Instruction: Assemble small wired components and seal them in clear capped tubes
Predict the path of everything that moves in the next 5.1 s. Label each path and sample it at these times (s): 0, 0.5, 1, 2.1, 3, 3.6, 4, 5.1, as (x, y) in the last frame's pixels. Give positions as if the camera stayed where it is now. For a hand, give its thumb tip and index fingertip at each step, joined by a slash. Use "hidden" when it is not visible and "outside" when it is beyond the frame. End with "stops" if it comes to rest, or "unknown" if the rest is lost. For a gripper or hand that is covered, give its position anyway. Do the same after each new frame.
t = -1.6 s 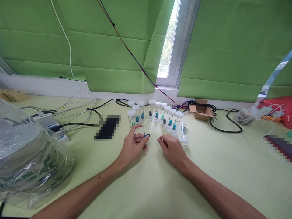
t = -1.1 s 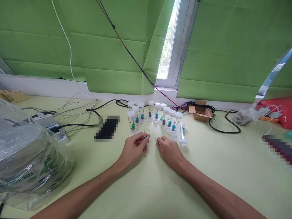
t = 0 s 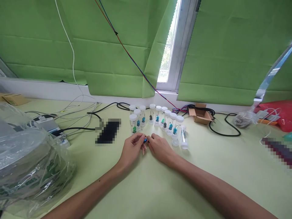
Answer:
left hand: (147, 135)/(147, 139) (147, 135)/(147, 140) (147, 135)/(146, 140) (147, 136)/(147, 138) (150, 138)/(150, 140) stops
right hand: (149, 142)/(149, 143) (152, 148)/(151, 150) (153, 150)/(149, 153) (155, 146)/(151, 145) (155, 145)/(152, 144) (155, 144)/(153, 142) stops

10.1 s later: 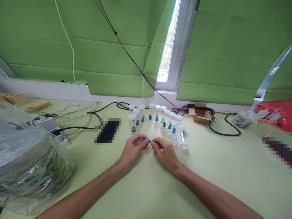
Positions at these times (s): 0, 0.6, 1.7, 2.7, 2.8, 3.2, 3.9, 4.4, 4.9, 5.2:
right hand: (152, 143)/(151, 147) (151, 144)/(151, 145) (150, 145)/(152, 142) (153, 142)/(154, 152) (153, 142)/(153, 152) (151, 145)/(151, 144) (151, 144)/(152, 149) (153, 142)/(154, 152) (150, 145)/(151, 145) (151, 144)/(152, 149)

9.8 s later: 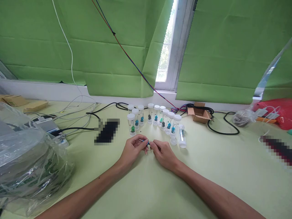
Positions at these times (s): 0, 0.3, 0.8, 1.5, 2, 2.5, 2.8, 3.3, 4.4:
right hand: (151, 142)/(154, 153) (149, 145)/(150, 147) (151, 143)/(152, 152) (149, 144)/(151, 151) (150, 143)/(152, 153) (150, 143)/(153, 152) stops

